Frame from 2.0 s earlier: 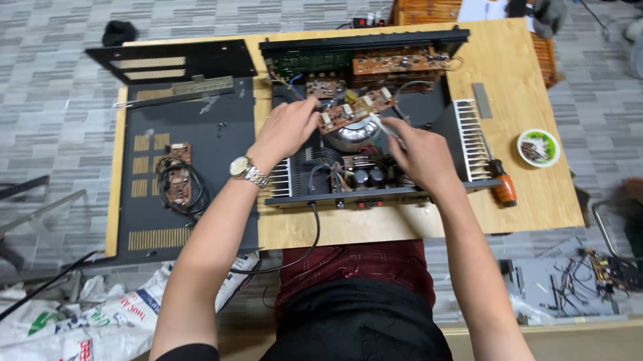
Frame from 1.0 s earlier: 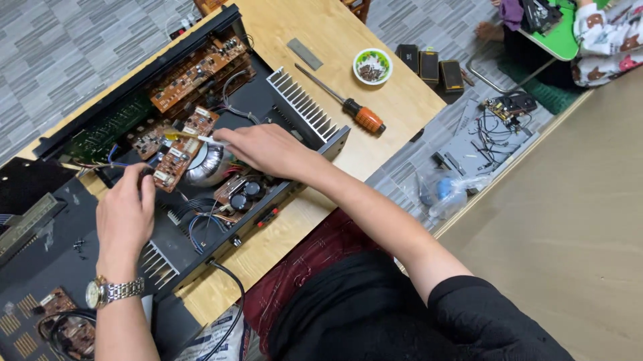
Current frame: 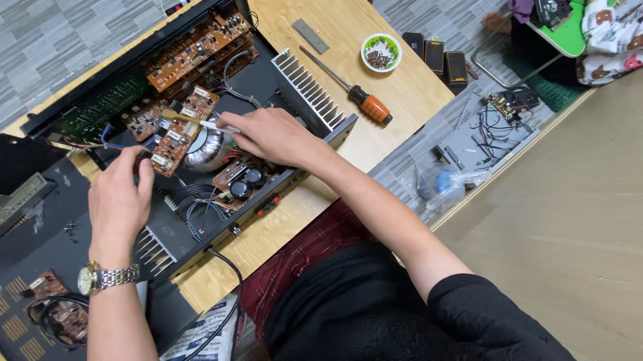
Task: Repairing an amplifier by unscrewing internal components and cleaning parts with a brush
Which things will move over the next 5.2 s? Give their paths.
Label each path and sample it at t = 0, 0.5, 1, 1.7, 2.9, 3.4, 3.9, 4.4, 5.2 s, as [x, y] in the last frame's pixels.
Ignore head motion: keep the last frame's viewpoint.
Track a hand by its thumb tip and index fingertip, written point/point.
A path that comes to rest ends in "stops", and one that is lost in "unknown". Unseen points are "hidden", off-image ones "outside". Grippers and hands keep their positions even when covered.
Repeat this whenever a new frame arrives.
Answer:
white-handled brush with yellow bristles: [213, 125] [211, 125] [200, 114] [208, 112] [219, 119] [211, 123] [232, 126] [214, 119] [231, 121]
left hand: [146, 162]/[145, 153] [146, 163]/[141, 155] [144, 163]/[145, 156] [143, 163]/[143, 155] [138, 162]/[141, 159] [144, 163]/[146, 165] [144, 164]/[149, 161] stops
right hand: [233, 132]/[223, 128] [229, 132]/[219, 124] [229, 125]/[210, 115] [228, 119]/[214, 109] [241, 127]/[228, 121] [235, 135]/[224, 126] [255, 143]/[247, 132] [233, 130]/[225, 121] [253, 131]/[246, 126]

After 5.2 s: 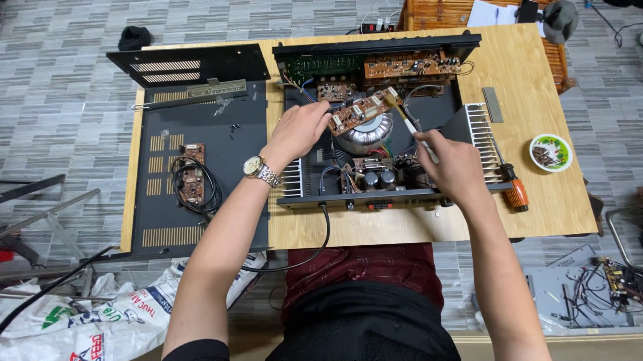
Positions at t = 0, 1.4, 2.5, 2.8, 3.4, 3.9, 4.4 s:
white-handled brush with yellow bristles: [412, 128] [405, 133] [399, 139] [412, 126] [411, 127] [408, 132] [405, 126]
right hand: [422, 145]/[419, 139] [418, 156]/[416, 145] [415, 155]/[406, 139] [426, 145]/[419, 130] [423, 147]/[416, 129] [413, 155]/[410, 147] [426, 148]/[409, 131]

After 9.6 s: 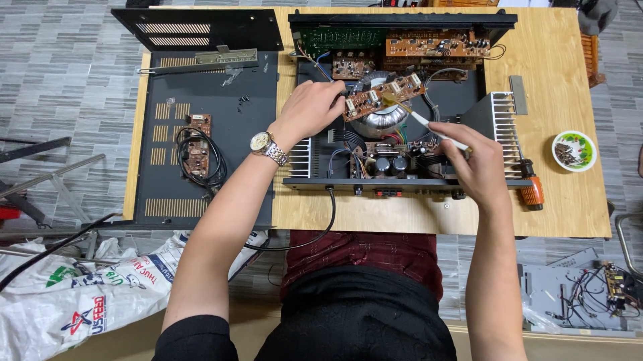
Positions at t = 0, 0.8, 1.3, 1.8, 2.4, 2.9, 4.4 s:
white-handled brush with yellow bristles: [425, 122] [430, 120] [428, 120] [444, 110] [381, 113] [382, 109] [381, 53]
right hand: [443, 139]/[429, 128] [452, 134]/[437, 124] [451, 135]/[436, 126] [463, 126]/[449, 113] [399, 127]/[385, 116] [399, 122]/[388, 111] [402, 18]/[384, 44]

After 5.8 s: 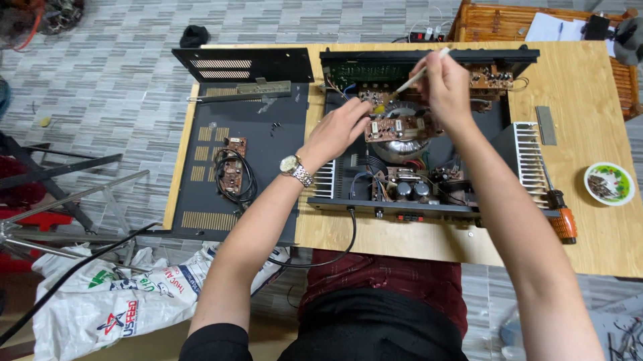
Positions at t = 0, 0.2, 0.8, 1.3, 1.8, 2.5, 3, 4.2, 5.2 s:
white-handled brush with yellow bristles: [413, 79] [436, 73] [423, 84] [434, 79] [453, 72] [455, 77] [464, 79] [466, 92] [463, 95]
right hand: [431, 53]/[414, 73] [464, 42]/[441, 63] [449, 59]/[426, 78] [465, 51]/[440, 72] [500, 39]/[469, 60] [508, 39]/[465, 66] [516, 34]/[478, 61] [484, 47]/[462, 83] [479, 52]/[459, 87]

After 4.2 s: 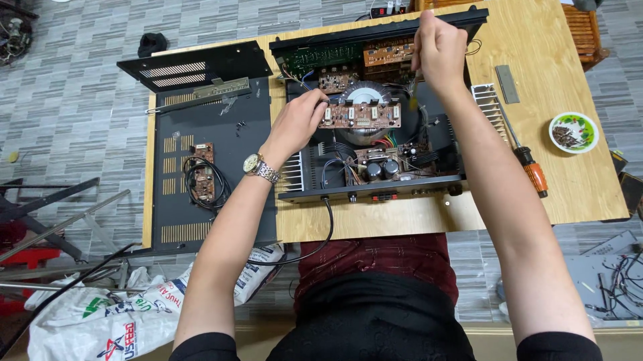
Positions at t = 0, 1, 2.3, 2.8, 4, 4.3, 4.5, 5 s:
white-handled brush with yellow bristles: [418, 62] [414, 67] [412, 64] [411, 49] [381, 52] [385, 53] [373, 62] [372, 64]
left hand: [326, 104]/[325, 104] [322, 101]/[320, 102] [322, 101]/[320, 103] [329, 113]/[329, 115] [332, 113]/[344, 90] [328, 111]/[334, 100] [328, 111]/[332, 100] [332, 114]/[328, 109]
right hand: [426, 13]/[413, 54] [420, 19]/[409, 59] [415, 20]/[406, 61] [415, 20]/[408, 46] [393, 37]/[373, 50] [406, 29]/[386, 50] [384, 44]/[366, 62] [389, 41]/[367, 60]

